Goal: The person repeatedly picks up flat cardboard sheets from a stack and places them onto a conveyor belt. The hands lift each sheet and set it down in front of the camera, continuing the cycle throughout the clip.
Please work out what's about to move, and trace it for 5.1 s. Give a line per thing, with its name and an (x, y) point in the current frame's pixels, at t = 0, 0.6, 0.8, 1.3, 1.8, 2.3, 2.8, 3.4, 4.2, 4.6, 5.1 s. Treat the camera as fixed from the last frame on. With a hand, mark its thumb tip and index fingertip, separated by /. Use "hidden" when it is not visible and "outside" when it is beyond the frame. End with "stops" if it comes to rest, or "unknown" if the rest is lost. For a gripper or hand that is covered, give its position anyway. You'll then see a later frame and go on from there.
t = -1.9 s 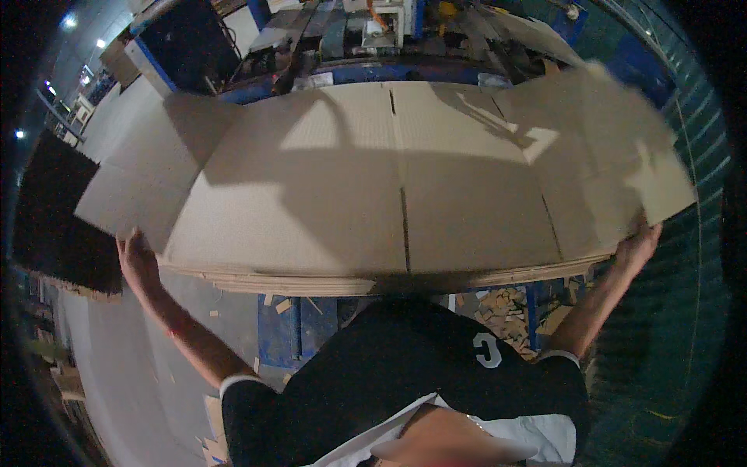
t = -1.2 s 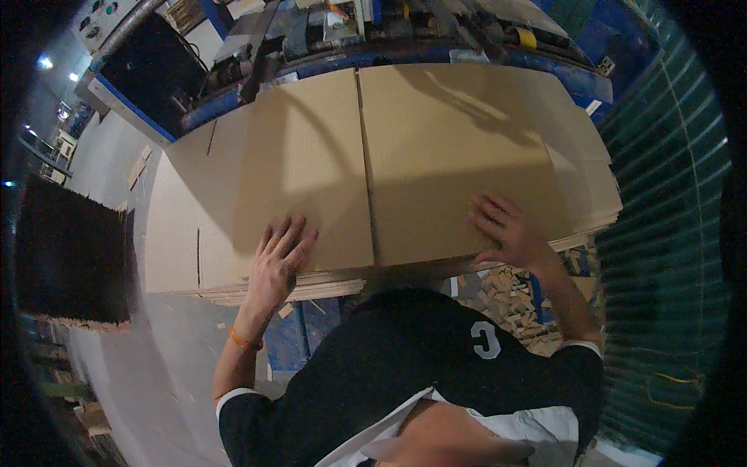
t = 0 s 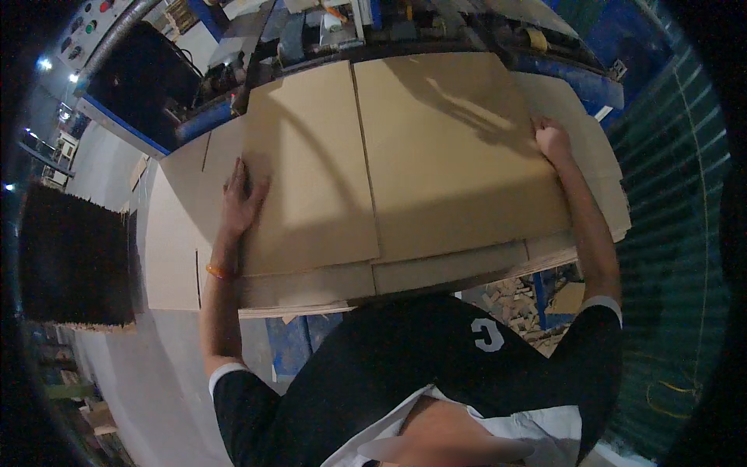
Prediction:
flat brown cardboard sheet: (391, 161) (394, 158) (382, 131) (357, 47) hidden hidden hidden hidden hidden hidden hidden
flat brown cardboard sheet: hidden hidden (384, 248) (384, 248) (338, 193) (354, 198) (391, 196) (382, 125) hidden hidden hidden
flat brown cardboard sheet: hidden hidden hidden hidden hidden hidden hidden (380, 238) (409, 176) (390, 182) (379, 216)
left hand: (265, 181)/(242, 159) (286, 253)/(281, 215) (262, 221)/(269, 191) (267, 147)/(237, 120) (172, 269)/(156, 284) (143, 273)/(142, 266) (285, 292)/(299, 264) (273, 211)/(283, 179) (181, 275)/(171, 289) (127, 290)/(122, 280) (215, 301)/(205, 285)
right hand: (528, 119)/(534, 121) (515, 247)/(515, 195) (509, 211)/(506, 165) (518, 144)/(518, 118) (590, 216)/(610, 218) (644, 200)/(653, 188) (476, 295)/(460, 281) (473, 208)/(465, 159) (579, 218)/(602, 218) (618, 201)/(633, 207) (538, 295)/(534, 273)

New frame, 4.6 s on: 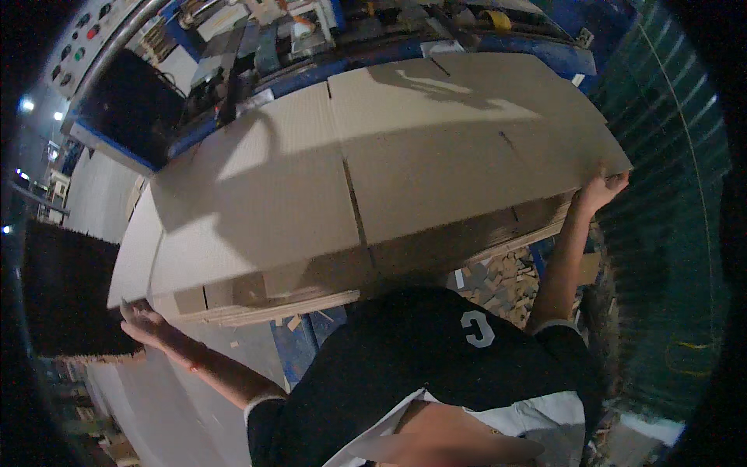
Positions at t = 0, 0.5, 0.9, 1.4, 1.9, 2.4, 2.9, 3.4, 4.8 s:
flat brown cardboard sheet: (368, 158) (362, 192) (384, 169) (355, 81) (350, 33) hidden hidden hidden hidden
flat brown cardboard sheet: hidden hidden hidden (375, 174) (375, 174) (366, 161) (373, 190) (382, 175) hidden
left hand: (131, 307)/(125, 299) (217, 306)/(207, 292) (281, 274)/(293, 243) (261, 158)/(256, 127) (162, 250)/(138, 263) (136, 288)/(123, 299) (155, 312)/(145, 301) (283, 282)/(299, 250) (165, 288)/(155, 301)
right hand: (601, 157)/(617, 161) (534, 255)/(525, 231) (480, 252)/(466, 230) (426, 137)/(419, 101) (555, 152)/(575, 142) (594, 165)/(602, 163) (664, 179)/(676, 166) (467, 263)/(448, 246) (571, 169)/(594, 170)

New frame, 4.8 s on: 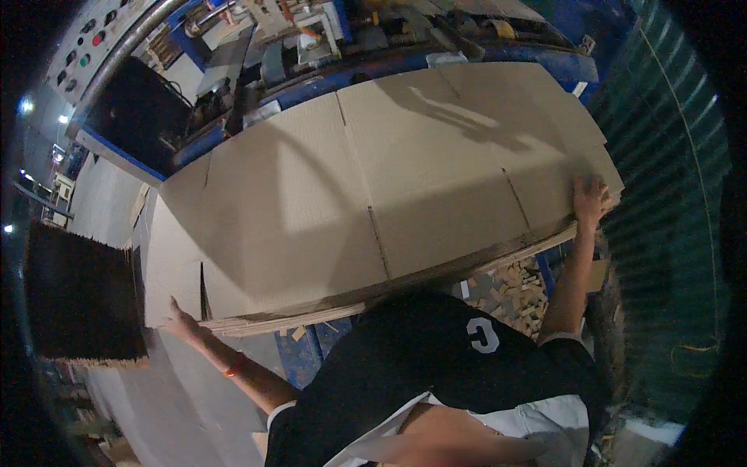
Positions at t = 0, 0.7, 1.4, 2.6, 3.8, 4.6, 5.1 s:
flat brown cardboard sheet: (373, 181) (366, 210) (371, 134) hidden hidden hidden hidden
flat brown cardboard sheet: hidden hidden (377, 236) (358, 186) (372, 144) (360, 90) (372, 47)
flat brown cardboard sheet: hidden hidden hidden hidden (379, 249) (379, 249) (411, 177)
left hand: (171, 296)/(160, 308) (204, 324)/(190, 308) (292, 221)/(292, 190) (147, 312)/(140, 315) (277, 240)/(281, 204) (261, 146)/(243, 119) (190, 284)/(175, 299)
right hand: (574, 178)/(597, 178) (554, 244)/(555, 221) (453, 194)/(445, 152) (605, 178)/(619, 176) (454, 219)/(441, 173) (414, 114)/(413, 93) (568, 188)/(595, 189)

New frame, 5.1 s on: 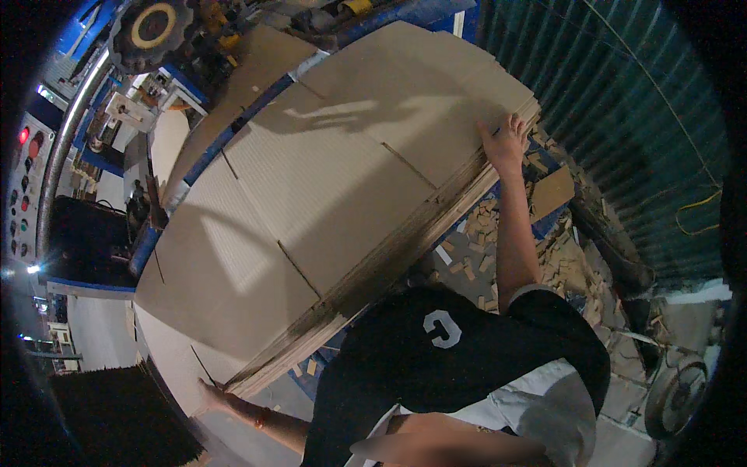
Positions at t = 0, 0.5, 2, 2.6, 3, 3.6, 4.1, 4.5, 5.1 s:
flat brown cardboard sheet: (315, 193) (274, 212) (235, 132) hidden hidden hidden hidden hidden hidden
flat brown cardboard sheet: hidden hidden (302, 215) (316, 202) (277, 199) (297, 220) (257, 171) (233, 137) (217, 110)
left hand: (193, 369)/(189, 387) (165, 400)/(163, 395) (191, 227)/(180, 200) (191, 384)/(201, 390) (171, 396)/(165, 389) (267, 342)/(262, 316) (229, 279)/(209, 251) (205, 215)/(186, 195) (207, 357)/(206, 388)
right hand: (479, 122)/(510, 109) (500, 85)/(517, 76) (312, 132)/(301, 105) (510, 125)/(536, 115) (516, 69)/(523, 64) (409, 263)/(384, 262) (346, 197)/(317, 166) (300, 144)/(290, 120) (301, 150)/(298, 120)

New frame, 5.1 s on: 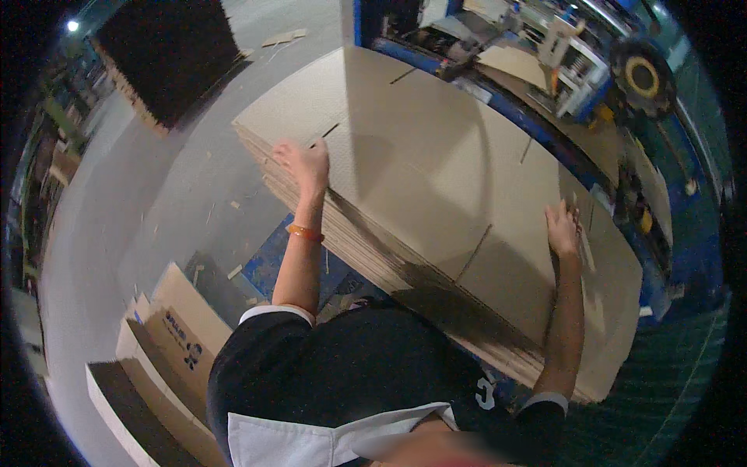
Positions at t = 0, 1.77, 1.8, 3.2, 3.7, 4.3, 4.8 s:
flat brown cardboard sheet: (449, 193) (494, 224) (493, 225) (575, 110) hidden hidden hidden
flat brown cardboard sheet: hidden hidden hidden (542, 239) (542, 216) (535, 227) (526, 211)
left hand: (321, 140)/(278, 140) (356, 197)/(382, 188) (368, 207)/(401, 203) (272, 122)/(253, 124) (231, 71)/(230, 68) (289, 154)/(292, 138) (385, 192)/(419, 182)
right hand: (543, 210)/(561, 199) (503, 351)/(510, 330) (500, 348)/(504, 326) (573, 358)/(588, 374) (587, 357)/(605, 366) (558, 367)/(579, 358) (509, 328)/(522, 301)

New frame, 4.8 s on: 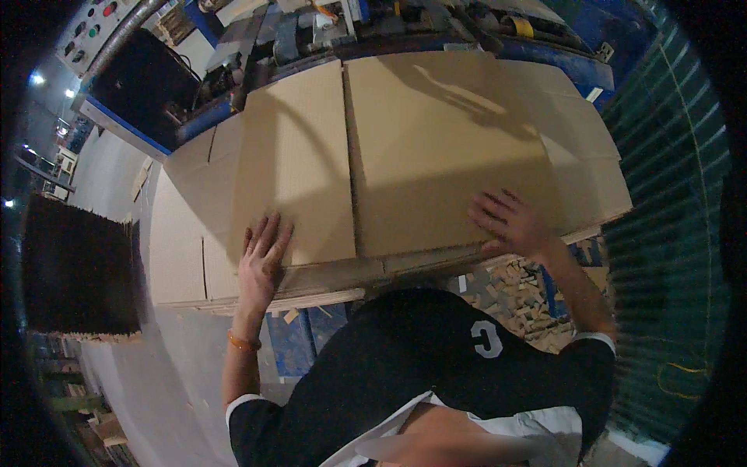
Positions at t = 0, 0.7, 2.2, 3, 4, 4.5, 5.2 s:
flat brown cardboard sheet: (385, 158) (380, 35) hidden hidden hidden hidden hidden
flat brown cardboard sheet: hidden (405, 168) (391, 179) (369, 82) hidden hidden hidden
flat brown cardboard sheet: hidden hidden hidden (388, 183) (363, 176) (336, 171) (364, 186)
left hand: (278, 254)/(290, 223) (240, 152)/(219, 123) (278, 279)/(290, 255) (269, 150)/(274, 120) (194, 266)/(175, 284) (135, 281)/(123, 285) (219, 293)/(204, 274)
right hand: (485, 246)/(473, 216) (477, 130)/(480, 100) (478, 269)/(461, 252) (461, 130)/(460, 98) (602, 188)/(619, 195) (603, 153)/(614, 150) (562, 253)/(564, 234)

